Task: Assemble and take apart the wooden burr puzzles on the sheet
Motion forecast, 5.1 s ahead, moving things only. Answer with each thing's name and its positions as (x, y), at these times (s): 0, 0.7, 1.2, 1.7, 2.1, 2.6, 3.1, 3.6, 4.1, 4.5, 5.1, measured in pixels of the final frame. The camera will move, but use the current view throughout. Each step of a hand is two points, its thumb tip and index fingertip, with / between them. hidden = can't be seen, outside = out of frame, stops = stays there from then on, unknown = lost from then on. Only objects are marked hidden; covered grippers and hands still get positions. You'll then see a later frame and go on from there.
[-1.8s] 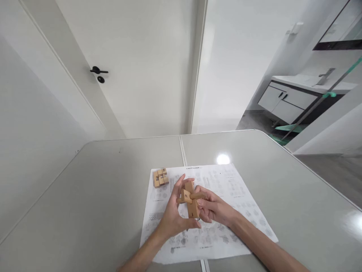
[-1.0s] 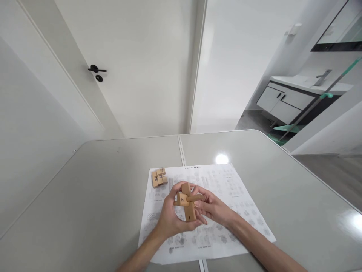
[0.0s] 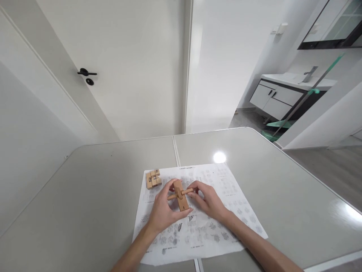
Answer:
flat brown C-notched puzzle piece: (180, 196) (179, 197) (176, 197) (176, 200) (174, 199) (171, 201) (168, 199) (165, 201) (164, 203) (163, 199) (157, 183)
flat brown slotted puzzle piece: (184, 192) (185, 194) (184, 193) (176, 202) (174, 200) (173, 201) (170, 200) (170, 201) (173, 205) (174, 212) (178, 208)
flat brown G-notched puzzle piece: (173, 196) (173, 194) (172, 191) (169, 196) (167, 196) (166, 197) (165, 194) (165, 193) (169, 197) (180, 207) (175, 207)
left hand: (190, 209)/(180, 182) (192, 220)/(179, 177) (188, 210)/(182, 183) (191, 220)/(184, 184) (185, 222)/(178, 179) (182, 222)/(179, 183) (180, 216)/(172, 184) (179, 212)/(164, 183) (181, 218)/(169, 183) (173, 213)/(169, 181) (170, 187)/(157, 172)
right hand: (190, 192)/(188, 193) (187, 197)/(188, 200) (184, 200)/(189, 203) (180, 208)/(182, 207) (179, 209)/(183, 210) (178, 210)/(177, 210) (177, 209)/(181, 212) (179, 210)/(187, 212) (182, 211)/(194, 212) (184, 216)/(191, 216) (183, 214)/(190, 214)

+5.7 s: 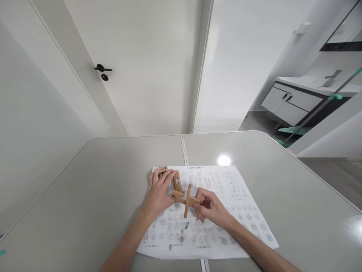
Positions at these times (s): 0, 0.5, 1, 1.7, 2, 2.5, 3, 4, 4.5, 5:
flat brown slotted puzzle piece: (188, 201) (192, 195) (190, 200) (191, 198) (192, 202) (198, 199) (197, 198) (200, 196) (202, 193) (200, 178)
flat brown G-notched puzzle piece: (183, 199) (187, 195) (184, 199) (184, 199) (183, 202) (187, 199) (187, 198) (190, 197) (191, 197) (184, 186)
left hand: (177, 190)/(178, 172) (193, 219)/(181, 171) (195, 226)/(192, 182) (197, 226)/(190, 180) (197, 224)/(190, 180) (187, 194)/(191, 184) (187, 193)/(191, 190) (188, 194)/(189, 204) (190, 194)/(188, 206) (181, 186)/(182, 195)
right hand: (192, 204)/(199, 208) (197, 193)/(201, 199) (196, 200)/(199, 206) (195, 201)/(195, 204) (196, 201)/(188, 200) (200, 200)/(196, 200) (199, 197)/(192, 193) (201, 191)/(195, 191) (200, 188)/(194, 191) (202, 175)/(197, 176)

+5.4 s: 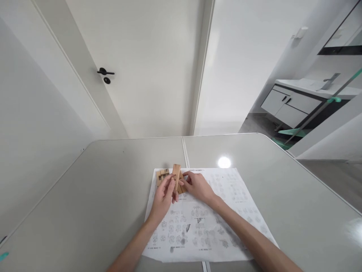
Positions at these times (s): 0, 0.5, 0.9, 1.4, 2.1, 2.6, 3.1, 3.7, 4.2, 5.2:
flat brown G-notched puzzle piece: (176, 176) (186, 186) (189, 183) (188, 180) (187, 181) (188, 177) stops
pale notched wooden stick: (158, 178) (158, 178) (158, 178) (159, 178) (160, 179) (158, 181) (153, 182) (152, 183) (151, 180) (189, 190)
pale notched wooden stick: (167, 172) (167, 172) (167, 172) (167, 172) (167, 175) (166, 177) (164, 179) (163, 178) (161, 176) (208, 186)
pale notched wooden stick: (162, 175) (162, 175) (162, 175) (162, 175) (165, 178) (163, 179) (159, 180) (158, 180) (156, 177) (200, 188)
left hand: (175, 180)/(177, 177) (182, 188)/(186, 182) (183, 191)/(188, 189) (170, 182)/(173, 181) (164, 189)/(165, 167) (161, 186)/(165, 170) (161, 187)/(163, 172) (162, 185)/(161, 171) (161, 182)/(157, 169) (201, 203)/(198, 178)
right hand: (182, 180)/(181, 181) (189, 170)/(188, 179) (184, 167)/(189, 175) (194, 174)/(191, 176) (194, 186)/(188, 185) (195, 186)/(187, 185) (195, 186)/(188, 185) (195, 186)/(189, 185) (196, 183)/(190, 185) (196, 186)/(195, 193)

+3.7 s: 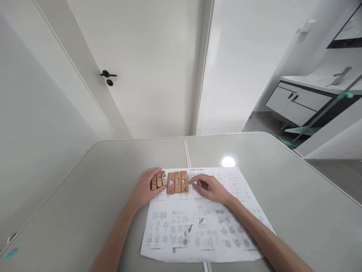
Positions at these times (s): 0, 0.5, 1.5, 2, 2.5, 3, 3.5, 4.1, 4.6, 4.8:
pale notched wooden stick: (154, 182) (152, 179) (190, 190) (182, 185) (187, 187) (193, 187) (197, 190) (198, 191) (199, 191) (202, 193)
pale notched wooden stick: (164, 178) (162, 175) (206, 186) (209, 185) (220, 176) (212, 172) (203, 183) (204, 186) (203, 190) (203, 190)
pale notched wooden stick: (159, 180) (158, 177) (201, 187) (204, 184) stops
left hand: (163, 185)/(162, 170) (163, 181)/(158, 169) (203, 203)/(199, 178) (178, 173)/(192, 177) (188, 184)/(192, 174) (194, 187)/(199, 190) (200, 190)/(206, 190) (204, 197)/(198, 181) (207, 203)/(199, 183) (207, 203)/(203, 183)
right hand: (197, 186)/(190, 185) (197, 183)/(192, 184) (197, 186)/(196, 192) (202, 188)/(203, 187) (211, 175)/(213, 181) (215, 171)/(207, 174) (208, 181)/(199, 177) (203, 191)/(203, 187) (201, 193)/(203, 200) (203, 190)/(211, 207)

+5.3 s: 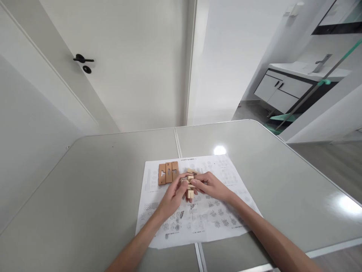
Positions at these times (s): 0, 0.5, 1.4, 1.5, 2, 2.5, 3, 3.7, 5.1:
pale notched wooden stick: (191, 189) (191, 192) (191, 187) (190, 186) (179, 175) (180, 176) (182, 177) (183, 180) (185, 181)
pale notched wooden stick: (190, 184) (191, 186) (188, 181) (186, 180) (177, 172) (178, 172) (180, 174) (180, 176) (181, 177)
left hand: (188, 182)/(194, 174) (188, 181)/(195, 179) (200, 199)/(193, 175) (199, 197)/(190, 173) (187, 180)/(179, 168) (187, 181)/(178, 168) (189, 184)/(179, 167) (191, 185)/(180, 169) (195, 190)/(184, 170)
right hand: (191, 180)/(198, 196) (190, 180)/(202, 196) (192, 176)/(202, 191) (193, 174)/(202, 191) (193, 175)/(193, 170) (194, 170)/(191, 173) (193, 178)/(188, 177) (191, 172)/(183, 181) (193, 175)/(184, 172)

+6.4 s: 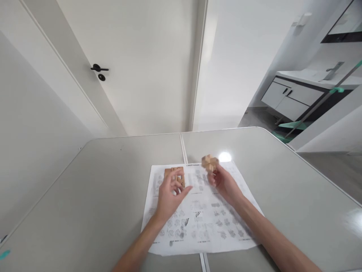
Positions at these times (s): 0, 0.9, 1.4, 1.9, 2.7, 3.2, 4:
flat brown C-notched puzzle piece: (167, 175) (181, 178) (179, 180) (177, 174) hidden hidden hidden
flat brown slotted puzzle piece: (174, 175) (185, 182) (185, 183) (187, 183) (182, 172) stops
flat brown G-notched puzzle piece: (181, 178) (193, 185) (195, 180) (200, 174) (198, 174) (194, 178) (190, 182)
pale notched wooden stick: (210, 164) (233, 164) stops
pale notched wooden stick: (210, 161) (237, 165) stops
pale notched wooden stick: (209, 163) (230, 164) stops
left hand: (190, 186)/(182, 171) (186, 184)/(182, 171) (180, 181)/(177, 185) (187, 186)/(183, 182) (182, 179)/(187, 172) (183, 182)/(186, 169) (180, 182)/(182, 168)
right hand: (215, 164)/(213, 174) (196, 181)/(196, 175) (192, 189)/(195, 170) (202, 177)/(198, 167) (199, 177)/(196, 171) (197, 180)/(195, 188) (194, 183)/(187, 185)

